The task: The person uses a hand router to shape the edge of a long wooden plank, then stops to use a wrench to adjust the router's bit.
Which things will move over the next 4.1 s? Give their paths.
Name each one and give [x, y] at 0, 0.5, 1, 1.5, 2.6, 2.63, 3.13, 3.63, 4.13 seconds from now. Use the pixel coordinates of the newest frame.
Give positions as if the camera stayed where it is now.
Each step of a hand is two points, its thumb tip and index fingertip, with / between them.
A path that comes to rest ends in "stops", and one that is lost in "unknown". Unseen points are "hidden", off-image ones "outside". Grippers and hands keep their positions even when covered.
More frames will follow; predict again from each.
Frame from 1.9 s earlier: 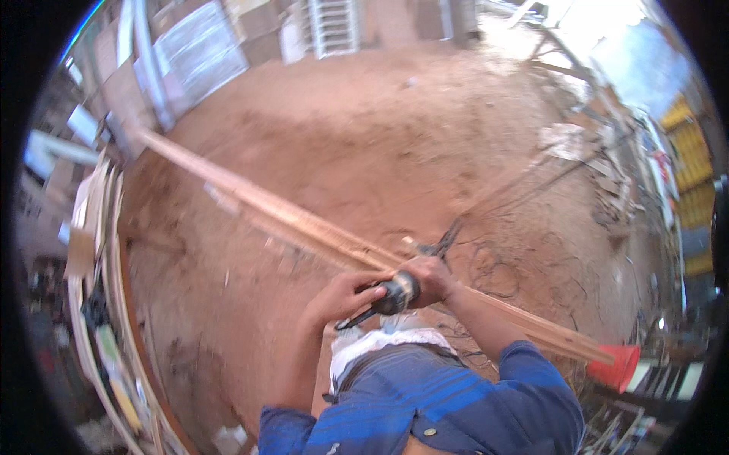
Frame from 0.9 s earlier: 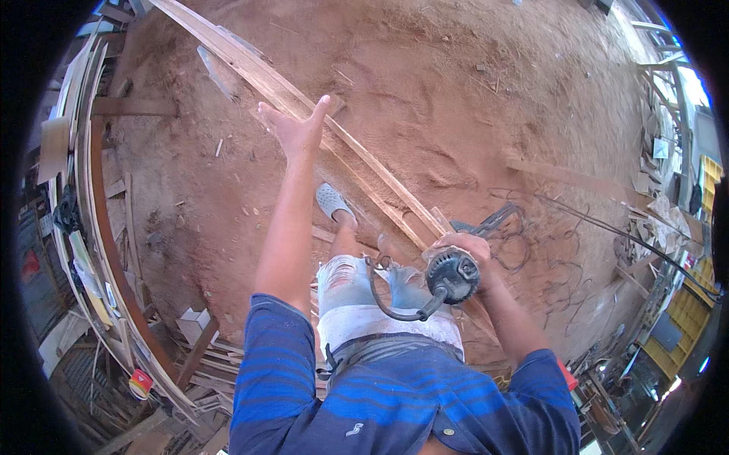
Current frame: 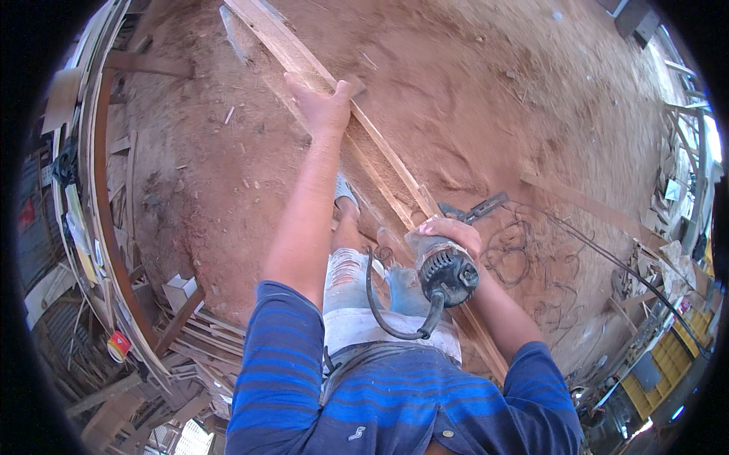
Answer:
hand router with black cap and edge guide: [445, 268] [429, 224] [395, 163] [350, 111] [382, 157] [378, 151] [341, 94] [316, 51] [283, 29]
left hand: [345, 82]/[286, 76] [343, 80]/[292, 78] [307, 88]/[301, 78] [317, 86]/[303, 76] [290, 133]/[288, 127] [286, 143]/[284, 139] [265, 246]/[268, 257] [258, 35]/[249, 25] [264, 26]/[248, 6]
right hand: [426, 250]/[428, 231] [406, 209]/[406, 191] [370, 172]/[377, 145] [337, 139]/[343, 104] [359, 150]/[362, 128] [355, 144]/[359, 123] [316, 95]/[322, 76] [288, 82]/[291, 55] [266, 54]/[276, 27]

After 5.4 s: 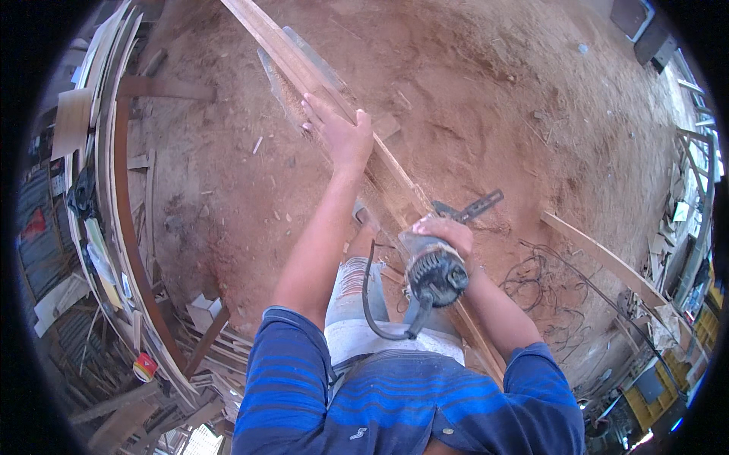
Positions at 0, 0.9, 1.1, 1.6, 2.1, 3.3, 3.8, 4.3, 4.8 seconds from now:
hand router with black cap and edge guide: [436, 270] [395, 169] [377, 142] [341, 117] [425, 219] [327, 62] [361, 126] [432, 265] [379, 180]
left hand: [360, 112]/[303, 97] [311, 98]/[308, 85] [308, 97]/[306, 86] [291, 95]/[287, 81] [313, 89]/[292, 70] [270, 83]/[296, 79] [314, 34]/[257, 40] [334, 79]/[278, 72] [302, 93]/[281, 80]
right hand: [418, 251]/[421, 233] [367, 187]/[375, 162] [348, 166]/[355, 137] [328, 148]/[331, 117] [402, 205]/[405, 188] [301, 92]/[307, 63] [341, 126]/[346, 114] [416, 247]/[418, 228] [362, 174]/[368, 154]

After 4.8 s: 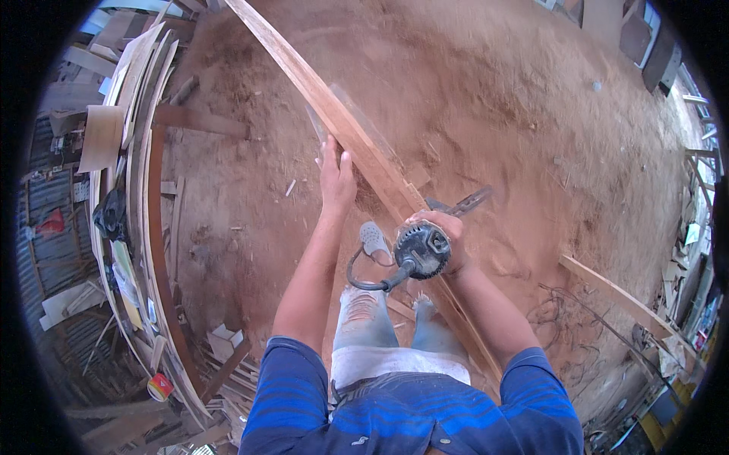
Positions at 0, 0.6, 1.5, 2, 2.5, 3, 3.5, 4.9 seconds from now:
hand router with black cap and edge guide: [424, 247] [397, 190] [378, 174] [438, 286] [423, 255] [407, 213] [373, 159] [369, 174]
left hand: [348, 154]/[326, 138] [354, 180]/[347, 148] [304, 87]/[292, 87] [321, 82]/[277, 80] [357, 119]/[309, 114] [334, 127]/[320, 113] [334, 129]/[326, 116] [325, 117]/[313, 104]
right hand: [409, 240]/[415, 223] [376, 195]/[384, 170] [365, 184]/[370, 163] [427, 264]/[427, 250] [410, 241]/[411, 222] [388, 205]/[392, 187] [352, 177]/[358, 144] [359, 185]/[365, 155]

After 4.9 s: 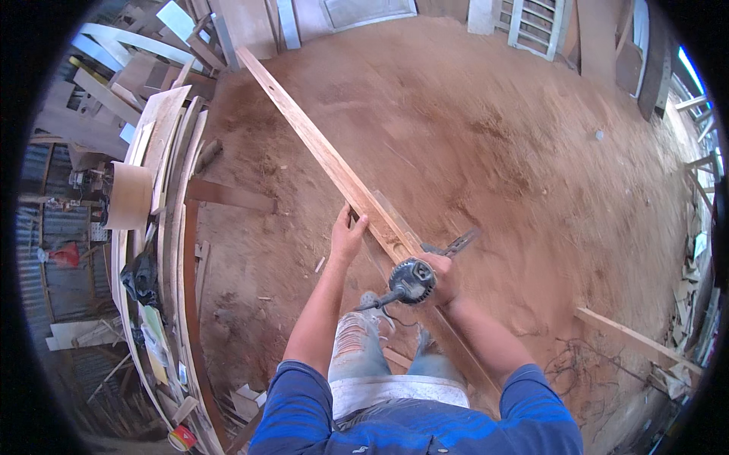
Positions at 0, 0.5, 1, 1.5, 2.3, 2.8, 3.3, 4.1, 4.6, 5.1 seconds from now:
hand router with black cap and edge guide: [413, 280] [409, 263] [391, 240] [369, 209] [338, 173] [411, 281] [439, 316] [414, 233] [406, 219] [447, 294]
left hand: [365, 216]/[351, 199] [325, 166]/[333, 167] [325, 167]/[335, 169] [325, 168]/[336, 169] [322, 163]/[330, 168] [328, 135]/[302, 133] [370, 186]/[329, 179] [355, 192]/[336, 179] [338, 188]/[344, 177] [431, 287]/[440, 270]
right hand: [405, 290]/[409, 263] [395, 262]/[398, 245] [380, 230]/[381, 218] [355, 217]/[359, 192] [332, 189]/[336, 163] [402, 268]/[402, 255] [426, 303]/[425, 289] [389, 258]/[387, 232] [382, 244]/[388, 224] [437, 304]/[451, 271]

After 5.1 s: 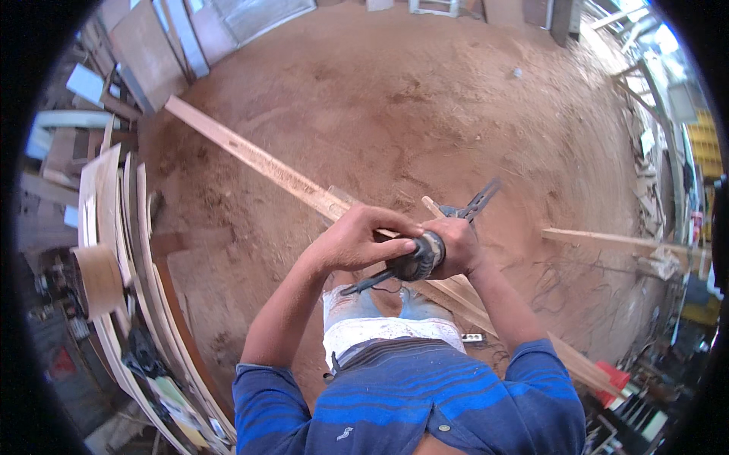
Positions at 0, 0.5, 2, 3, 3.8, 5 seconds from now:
hand router with black cap and edge guide: [424, 253] [433, 264] [430, 307] [440, 324] [517, 373] [557, 400]
left hand: [410, 250]/[411, 234] [433, 285]/[425, 273] [420, 327]/[426, 298] [442, 344]/[451, 307] [517, 383]/[526, 358] [560, 405]/[566, 391]
right hand: [418, 264]/[419, 233] [434, 263]/[432, 247] [421, 319]/[431, 296] [390, 356]/[408, 329] [446, 408]/[451, 404] [470, 425]/[471, 421]

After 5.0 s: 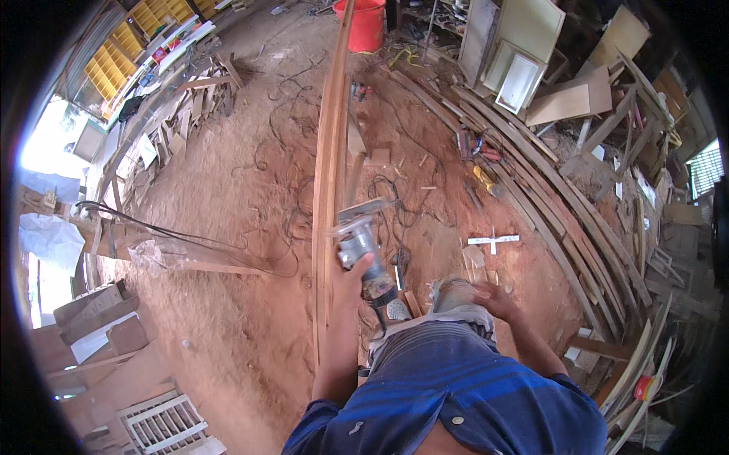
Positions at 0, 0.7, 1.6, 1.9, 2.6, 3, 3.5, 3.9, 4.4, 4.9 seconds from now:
hand router with black cap and edge guide: [364, 257] [418, 161] [402, 155] [399, 170] [398, 184] [397, 191] [403, 201] [404, 129] [414, 55] [403, 24]
left hand: [366, 254]/[348, 241] [464, 166]/[456, 152] [424, 286]/[420, 286] [444, 338]/[445, 345] [412, 320]/[414, 323] [412, 320]/[412, 325] [399, 248]/[377, 237] [422, 125]/[397, 121] [426, 51]/[411, 51] [404, 20]/[399, 25]
right hand: [470, 302]/[469, 287] [404, 164]/[406, 167] [392, 166]/[393, 168] [390, 176]/[391, 179] [397, 196]/[392, 200] [401, 205]/[392, 208] [421, 228]/[393, 215] [422, 153]/[392, 138] [426, 70]/[405, 64] [402, 31]/[397, 29]

